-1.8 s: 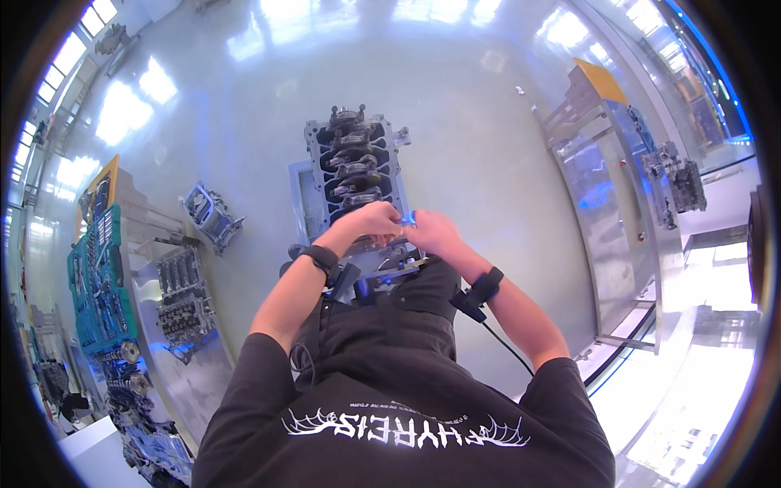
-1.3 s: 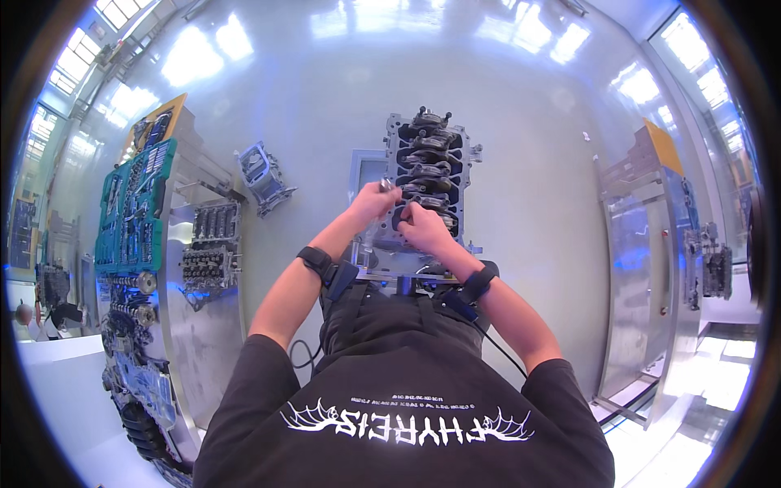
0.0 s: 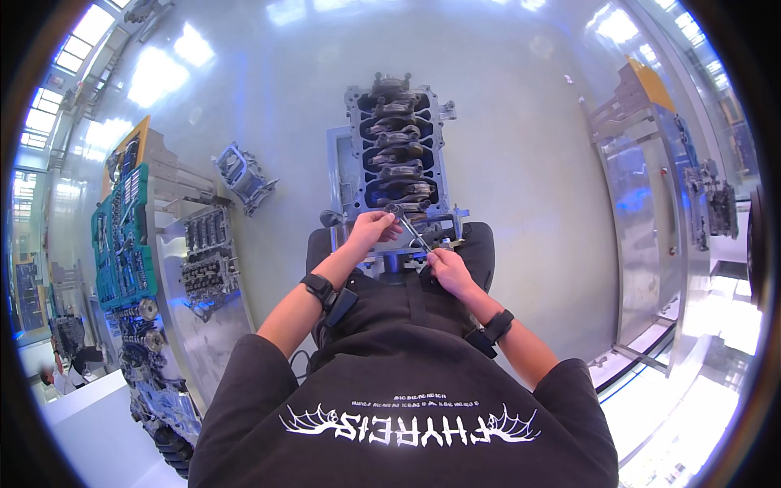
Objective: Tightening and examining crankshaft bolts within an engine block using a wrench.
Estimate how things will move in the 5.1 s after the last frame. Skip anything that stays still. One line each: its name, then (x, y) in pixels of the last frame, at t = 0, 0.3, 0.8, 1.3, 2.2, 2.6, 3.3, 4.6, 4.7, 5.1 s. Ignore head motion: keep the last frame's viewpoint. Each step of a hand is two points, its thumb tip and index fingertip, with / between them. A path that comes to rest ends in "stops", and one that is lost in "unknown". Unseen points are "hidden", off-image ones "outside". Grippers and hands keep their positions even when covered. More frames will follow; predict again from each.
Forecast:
silver combination wrench: (414, 232) (414, 232) (416, 228) (421, 214) (401, 188) (398, 192) (392, 200) (393, 204) (392, 204) (384, 207)
left hand: (392, 210)/(397, 219) (392, 210)/(397, 219) (391, 209)/(396, 216) (385, 206)/(387, 204) (392, 188)/(404, 184) (399, 188)/(404, 187) (390, 189)/(395, 189) (398, 194)/(403, 196) (395, 194)/(402, 201) (387, 202)/(368, 203)
right hand: (430, 250)/(429, 260) (428, 250)/(428, 261) (433, 241)/(433, 252) (445, 215)/(446, 220) (424, 187)/(421, 186) (411, 184)/(409, 183) (375, 149)/(383, 152) (395, 179)/(394, 186) (396, 181)/(395, 187) (400, 195)/(403, 197)

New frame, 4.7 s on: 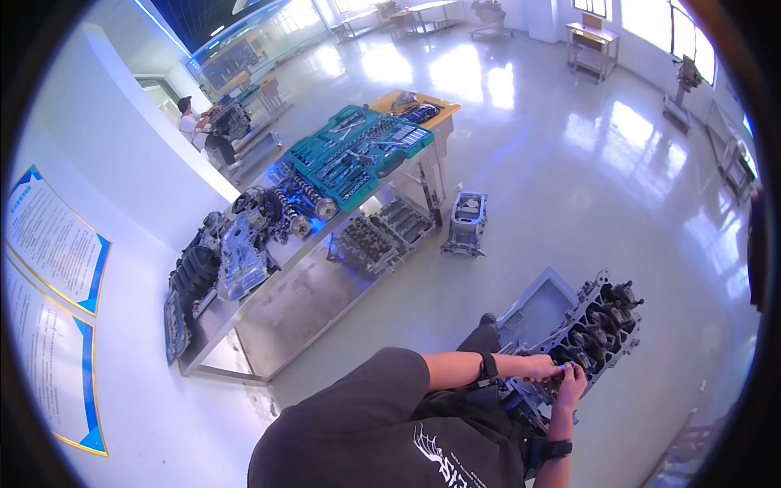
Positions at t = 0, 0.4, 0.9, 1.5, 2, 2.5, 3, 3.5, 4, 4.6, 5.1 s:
silver combination wrench: (555, 370) (547, 366) (547, 347) (543, 371) (531, 393) (553, 409) (564, 388) (577, 384) (589, 354) (528, 363) (532, 396)
left hand: (564, 367)/(559, 374) (556, 366)/(544, 353) (557, 370)/(551, 350) (553, 371)/(542, 366) (552, 386)/(546, 386) (572, 397)/(566, 391) (555, 375)/(558, 369) (553, 369)/(563, 363) (545, 372)/(557, 368) (526, 366)/(544, 351) (521, 406)/(539, 405)
right hand: (574, 359)/(568, 362) (560, 369)/(560, 372) (562, 370)/(562, 372) (563, 370)/(561, 373) (565, 369)/(564, 369) (559, 416)/(555, 411) (588, 418)/(582, 414) (612, 379)/(608, 380) (583, 347)/(581, 350) (531, 367)/(534, 366) (530, 403)/(532, 396)

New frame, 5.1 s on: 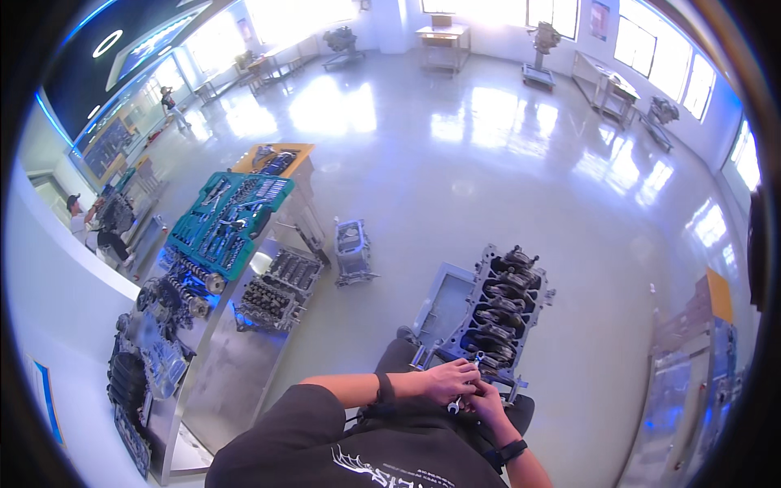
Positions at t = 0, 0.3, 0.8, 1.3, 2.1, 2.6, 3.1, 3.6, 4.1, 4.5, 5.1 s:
silver combination wrench: (465, 383) (482, 390) (502, 380) (503, 369) (507, 371) (489, 325) (461, 336) (452, 356) (470, 374) (486, 381) (505, 372)
left hand: (459, 396)/(475, 388) (479, 402)/(483, 393) (505, 386)/(503, 381) (515, 372)/(512, 363) (518, 368)/(517, 358) (508, 313)/(500, 317) (463, 318)/(467, 329) (448, 357)/(458, 350) (454, 388)/(462, 386) (486, 398)/(488, 390) (517, 376)/(513, 368)
right hand: (467, 390)/(465, 383) (493, 400)/(489, 395) (516, 397)/(521, 386) (517, 406)/(524, 395) (512, 410)/(514, 401) (501, 402)/(501, 393) (486, 372)/(482, 367) (464, 369)/(457, 367) (475, 379)/(470, 378) (510, 394)/(506, 393) (527, 404)/(523, 402)

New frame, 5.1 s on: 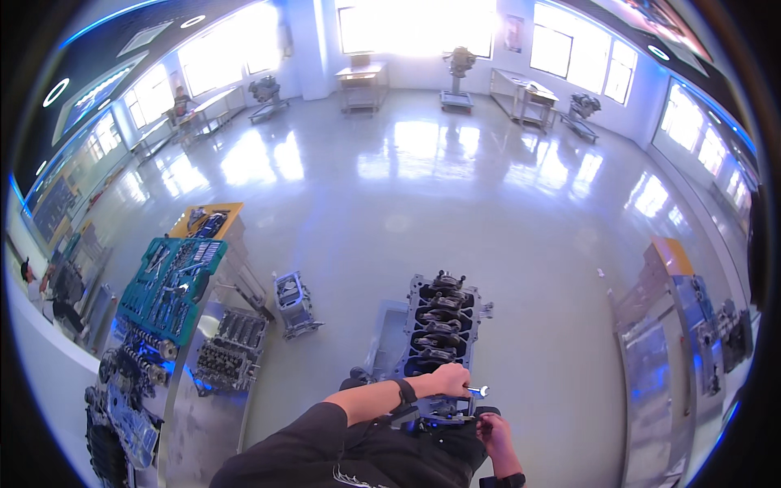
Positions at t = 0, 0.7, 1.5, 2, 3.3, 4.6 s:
silver combination wrench: (455, 389) (457, 386) (456, 386) (465, 394) (404, 376) (441, 405)
left hand: (468, 391)/(463, 384) (464, 387)/(460, 384) (464, 389)/(457, 384) (463, 398)/(460, 386) (395, 371)/(403, 366) (433, 397)/(435, 392)
right hand: (487, 414)/(483, 412) (490, 418)/(486, 417) (484, 418)/(479, 417) (471, 412)/(468, 410) (412, 382)/(403, 388) (441, 409)/(440, 421)

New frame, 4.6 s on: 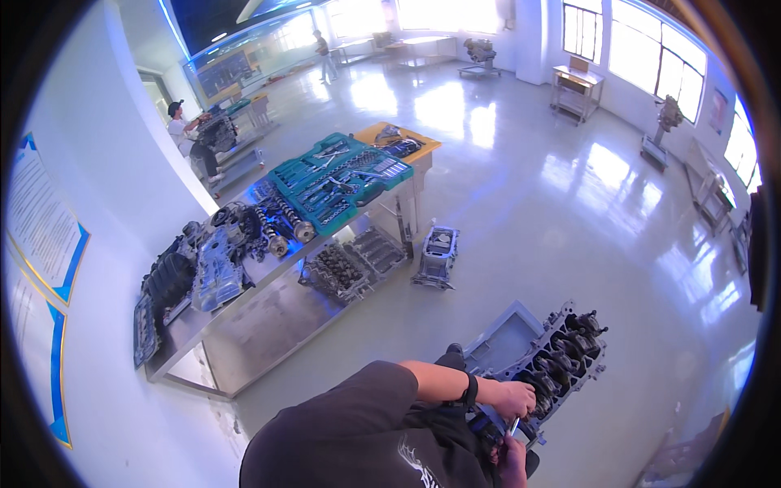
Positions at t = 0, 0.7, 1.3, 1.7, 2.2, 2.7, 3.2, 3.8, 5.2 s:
silver combination wrench: (514, 427) (529, 427) (530, 428) (529, 428) (528, 428) (543, 425) (552, 412) (559, 391) (523, 405)
left hand: (514, 416)/(518, 413) (498, 394)/(528, 393) (496, 394)/(525, 396) (495, 396)/(524, 396) (496, 400)/(525, 396) (496, 404)/(527, 395) (497, 404)/(528, 396) (495, 404)/(524, 396) (492, 392)/(494, 394)
right hand: (511, 430)/(502, 440) (539, 439)/(529, 441) (538, 439)/(530, 441) (536, 438)/(529, 440) (535, 439)/(530, 444) (560, 432)/(555, 435) (575, 414)/(572, 414) (541, 382)/(539, 386) (535, 379)/(539, 362)

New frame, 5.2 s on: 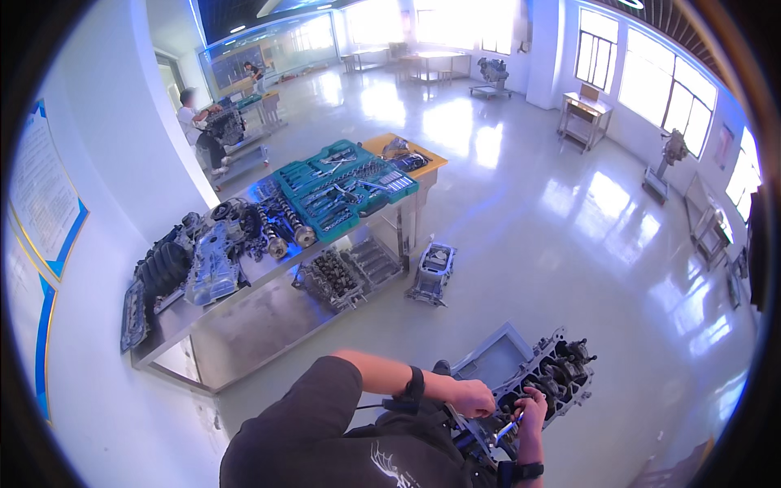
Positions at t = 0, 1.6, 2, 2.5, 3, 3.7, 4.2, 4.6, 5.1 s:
silver combination wrench: (509, 425) (500, 445) (486, 448) (485, 441) (482, 430) (494, 441) (520, 449) (532, 435) (542, 412)
left hand: (480, 411)/(481, 412) (510, 416)/(512, 415) (510, 412)/(510, 413) (514, 412)/(511, 412) (514, 414)/(512, 412) (515, 414)/(512, 413) (510, 413)/(510, 411) (509, 413)/(502, 412) (506, 414)/(499, 414)
right hand: (522, 400)/(527, 384) (505, 424)/(497, 432) (507, 411)/(494, 420) (516, 413)/(500, 418) (513, 414)/(501, 414) (497, 430)/(487, 435) (526, 460)/(521, 463) (552, 441)/(549, 442) (517, 411)/(518, 410)

